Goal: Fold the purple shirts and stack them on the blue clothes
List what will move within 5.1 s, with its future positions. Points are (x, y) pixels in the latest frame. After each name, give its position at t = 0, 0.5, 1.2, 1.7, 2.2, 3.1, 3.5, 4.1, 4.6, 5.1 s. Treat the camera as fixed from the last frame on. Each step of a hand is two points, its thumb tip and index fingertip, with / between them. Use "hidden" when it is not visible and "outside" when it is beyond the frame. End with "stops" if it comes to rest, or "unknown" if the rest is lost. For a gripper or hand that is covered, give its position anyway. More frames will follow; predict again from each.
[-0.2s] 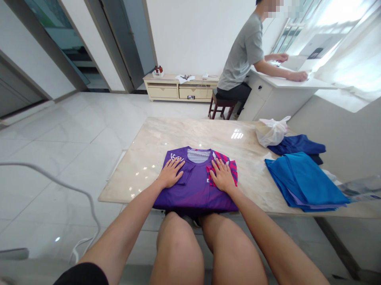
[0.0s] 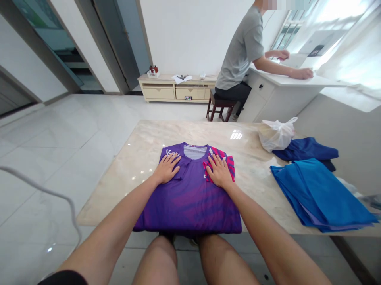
purple shirt with pink striped sleeve: (193, 192) (193, 192) (192, 191) (193, 186) (198, 168) (199, 168) (198, 166) (196, 178) (195, 177) (210, 191)
left hand: (178, 167)/(181, 157) (177, 173)/(179, 162) (170, 173)/(168, 160) (173, 151)/(171, 145) (168, 164)/(176, 157) (176, 201)/(180, 184) (179, 205)/(185, 193) (229, 214)/(227, 210) (245, 210)/(239, 197) (268, 226)/(264, 232)
right hand: (207, 165)/(208, 156) (208, 171)/(209, 161) (221, 176)/(222, 162) (218, 148)/(223, 145) (232, 161)/(230, 160) (221, 189)/(219, 181) (236, 191)/(232, 177) (259, 188)/(255, 188) (258, 193)/(255, 196) (255, 179)/(253, 184)

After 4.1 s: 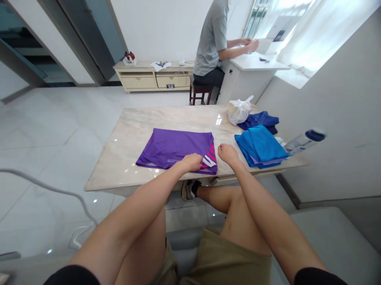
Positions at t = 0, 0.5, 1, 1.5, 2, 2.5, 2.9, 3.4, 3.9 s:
purple shirt with pink striped sleeve: (177, 149) (178, 149) (189, 157) (183, 158) (181, 159) (180, 158) (176, 158) (175, 159) (178, 147)
left hand: (201, 166)/(200, 165) (213, 164)/(210, 159) (223, 166)/(221, 171) (179, 157)/(180, 158) (169, 157)/(167, 161) (164, 160)/(164, 159) (161, 163)/(159, 160) (165, 151)/(162, 152) (165, 139)/(163, 140)
right hand: (220, 147)/(220, 149) (222, 153)/(221, 156) (220, 143)/(219, 147) (191, 135)/(191, 138) (182, 137)/(182, 139) (180, 132)/(178, 133) (191, 145)/(192, 145) (183, 155)/(190, 157) (191, 138)/(192, 141)

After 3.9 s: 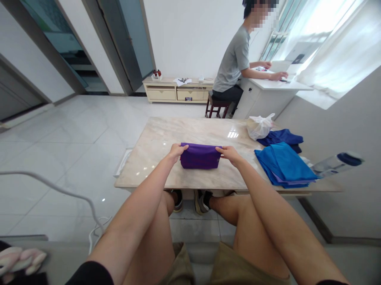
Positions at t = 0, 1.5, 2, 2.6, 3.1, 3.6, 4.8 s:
purple shirt with pink striped sleeve: (200, 156) (198, 164) (202, 163) (349, 222) (321, 138) (286, 157) (198, 134)
left hand: (190, 147)/(188, 148) (192, 173)/(188, 175) (191, 159)/(188, 159) (232, 164)/(228, 163) (225, 163)/(220, 164) (228, 161)/(222, 161) (195, 131)/(196, 139)
right hand: (214, 149)/(215, 152) (206, 158)/(211, 163) (207, 157)/(208, 159) (336, 183)/(358, 193) (353, 149)/(361, 153) (316, 178)/(317, 178) (203, 125)/(203, 133)

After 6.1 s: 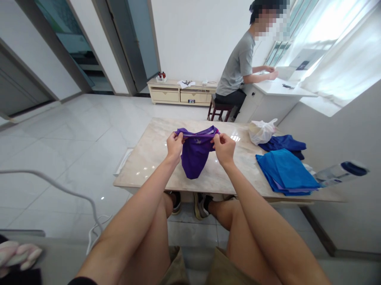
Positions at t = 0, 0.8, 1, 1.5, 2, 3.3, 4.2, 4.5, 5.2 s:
purple shirt with pink striped sleeve: (195, 152) (200, 162) (199, 161) (207, 148) (203, 168) (193, 168) (199, 172) (206, 173) (201, 173)
left hand: (184, 133)/(183, 134) (203, 139)/(199, 142) (198, 138)/(195, 142) (157, 126)/(158, 129) (186, 142)/(185, 141) (183, 173)/(181, 158) (199, 168)/(197, 156) (188, 171)/(186, 158) (185, 171)/(182, 161)
right hand: (215, 134)/(213, 142) (198, 144)/(201, 152) (203, 143)/(205, 150) (255, 133)/(247, 132) (225, 149)/(223, 146) (210, 172)/(211, 165) (228, 171)/(226, 165) (229, 174)/(233, 173) (220, 169)/(221, 166)

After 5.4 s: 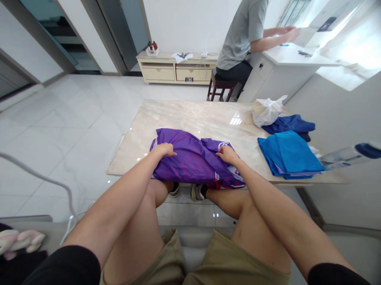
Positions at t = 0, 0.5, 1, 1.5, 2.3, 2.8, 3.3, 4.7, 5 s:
purple shirt with pink striped sleeve: (196, 159) (192, 164) (186, 162) (184, 155) (193, 162) (194, 163) (194, 163) (189, 163) (201, 182)
left hand: (178, 157)/(173, 152) (210, 143)/(209, 134) (200, 124)/(198, 125) (153, 116)/(149, 113) (187, 146)/(187, 128) (190, 134)/(194, 131) (187, 132)/(187, 131) (55, 142)/(60, 124) (110, 171)/(116, 160)
right hand: (216, 154)/(218, 153) (209, 131)/(210, 131) (192, 155)/(196, 144) (207, 142)/(208, 147) (218, 135)/(216, 139) (208, 152)/(211, 149) (218, 150)/(219, 150) (359, 111)/(353, 109) (339, 147)/(322, 136)

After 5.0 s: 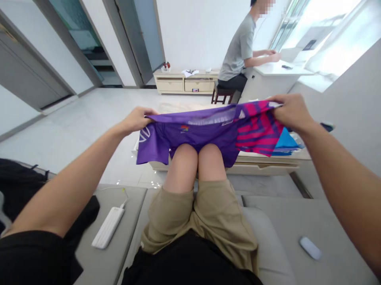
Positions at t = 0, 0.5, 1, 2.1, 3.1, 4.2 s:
purple shirt with pink striped sleeve: (202, 133) (200, 124) (198, 139) stops
left hand: (159, 117)/(158, 117) (163, 99)/(161, 100) (182, 141)/(181, 135) (185, 114)/(181, 110) (184, 133)/(184, 129) (173, 128)/(171, 128)
right hand: (269, 105)/(264, 102) (240, 102)/(242, 106) (212, 141)/(215, 137) (210, 115)/(215, 113) (211, 138)/(213, 133) (221, 131)/(224, 129)

